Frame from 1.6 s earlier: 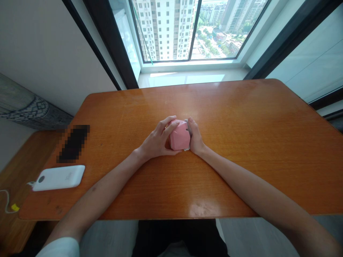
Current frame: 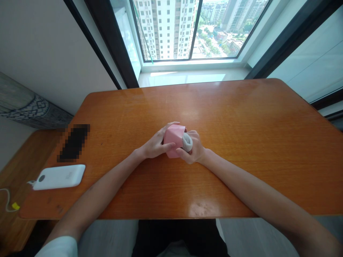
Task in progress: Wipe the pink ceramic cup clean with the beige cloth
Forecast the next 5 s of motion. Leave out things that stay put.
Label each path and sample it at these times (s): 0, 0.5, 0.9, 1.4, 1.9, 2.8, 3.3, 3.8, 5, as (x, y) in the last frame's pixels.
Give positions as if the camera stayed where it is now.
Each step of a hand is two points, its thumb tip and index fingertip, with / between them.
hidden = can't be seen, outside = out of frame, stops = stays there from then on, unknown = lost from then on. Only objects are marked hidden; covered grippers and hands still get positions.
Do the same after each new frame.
pink faceted ceramic cup: (174, 141) (174, 139) (182, 133) (182, 133) (181, 133) (180, 135) (178, 137) stops
beige cloth: (187, 141) (187, 136) (191, 125) (191, 141) (191, 130) (191, 133) (190, 128) (190, 139) (190, 129)
left hand: (177, 150)/(182, 128) (172, 143)/(175, 116) (184, 153)/(181, 122) (177, 145)/(186, 127) (178, 147)/(185, 128) (181, 151)/(177, 117) (177, 136)/(179, 121) (178, 157)/(177, 121) (178, 145)/(176, 128)
right hand: (173, 150)/(185, 152) (174, 139)/(188, 146) (188, 116)/(183, 130) (192, 108)/(176, 127) (194, 111)/(181, 130) (186, 119)/(181, 135) (182, 126)/(182, 137) (185, 118)/(182, 135) (181, 127)/(184, 138)

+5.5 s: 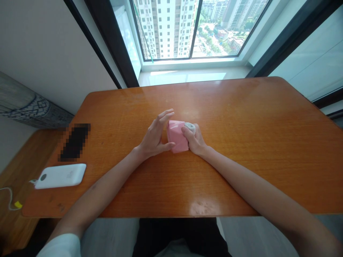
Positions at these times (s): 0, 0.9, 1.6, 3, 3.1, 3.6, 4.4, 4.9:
left hand: (176, 149)/(176, 117) (182, 155)/(179, 121) (182, 143)/(179, 125) (184, 157)/(181, 125) (184, 156)/(178, 124) (179, 135)/(177, 130) (183, 157)/(183, 128) (183, 144)/(178, 126)
right hand: (180, 126)/(186, 138) (182, 125)/(184, 137) (180, 132)/(185, 141) (183, 130)/(185, 139) (183, 130)/(184, 139) (180, 135)/(187, 142) (181, 132)/(184, 141) (179, 139)/(187, 144)

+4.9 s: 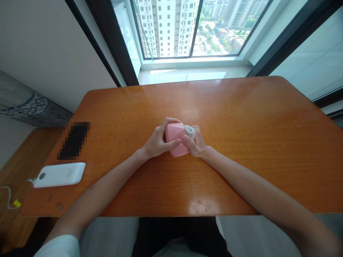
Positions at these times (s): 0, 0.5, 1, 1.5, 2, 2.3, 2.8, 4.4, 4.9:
pink faceted ceramic cup: (176, 139) (177, 139) (178, 136) (175, 136) (172, 140) (171, 140) (168, 138) (181, 129) (180, 130)
beige cloth: (189, 132) (189, 131) (189, 126) (188, 133) (185, 139) (183, 139) (181, 142) (192, 119) (192, 132)
left hand: (183, 143)/(179, 125) (173, 134)/(176, 117) (183, 154)/(182, 125) (183, 155)/(178, 123) (176, 141)/(179, 127) (174, 135)/(178, 128) (170, 128)/(178, 127) (178, 144)/(183, 125) (180, 146)/(178, 122)
right hand: (179, 138)/(188, 143) (179, 135)/(187, 142) (180, 127)/(184, 137) (174, 143)/(185, 144) (169, 155)/(178, 148) (165, 160)/(174, 146) (161, 156)/(170, 146) (181, 116)/(178, 123) (188, 113)/(177, 129)

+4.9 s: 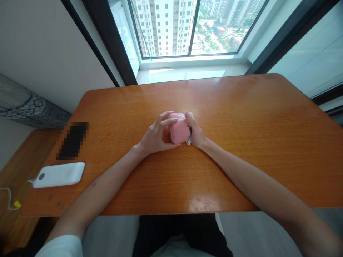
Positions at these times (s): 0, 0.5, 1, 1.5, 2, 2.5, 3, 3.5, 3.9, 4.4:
pink faceted ceramic cup: (179, 128) (175, 131) (170, 137) (170, 136) (172, 136) (176, 135) (176, 135) (175, 135) (173, 137) (171, 138)
beige cloth: (190, 130) (187, 125) (183, 134) (183, 133) (184, 132) (187, 129) (186, 125) (185, 125) (185, 129) (182, 131)
left hand: (179, 145)/(177, 121) (177, 146)/(171, 118) (167, 123)/(170, 125) (169, 124)/(173, 123) (177, 135)/(162, 108) (177, 139)/(189, 143) (177, 140)/(183, 125) (176, 138)/(178, 121) (173, 132)/(175, 124) (172, 127)/(167, 133)
right hand: (186, 111)/(175, 127) (176, 128)/(173, 134) (168, 142)/(179, 144) (168, 140)/(182, 144) (169, 136)/(181, 141) (174, 127)/(172, 135) (180, 122)/(177, 134) (180, 127)/(179, 135) (175, 134)/(181, 140) (171, 137)/(178, 141)

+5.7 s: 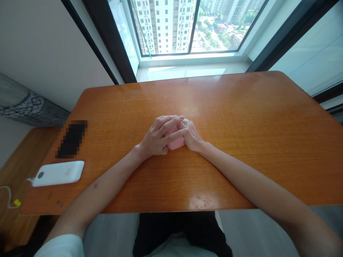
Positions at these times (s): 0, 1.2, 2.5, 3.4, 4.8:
left hand: (173, 140)/(187, 133) (171, 130)/(172, 127) (171, 147)/(177, 127) (177, 150)/(173, 116) (179, 149)/(174, 110)
right hand: (175, 121)/(171, 130) (175, 130)/(175, 136) (175, 121)/(173, 129) (176, 123)/(177, 131) (177, 114)/(178, 127)

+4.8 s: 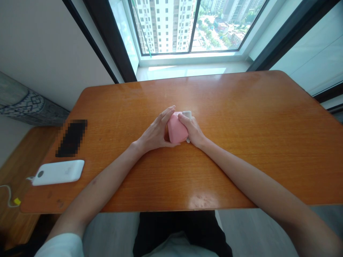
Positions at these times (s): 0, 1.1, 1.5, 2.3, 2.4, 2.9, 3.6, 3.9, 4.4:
beige cloth: (188, 116) (188, 127) (188, 129) (188, 130) (188, 130) (187, 118) stops
left hand: (179, 149)/(174, 109) (181, 147)/(175, 110) (179, 140)/(173, 114) (181, 145)/(177, 111) (182, 145)/(176, 111) (180, 135)/(173, 112) (179, 147)/(174, 110) (180, 144)/(172, 110) (181, 147)/(175, 111)

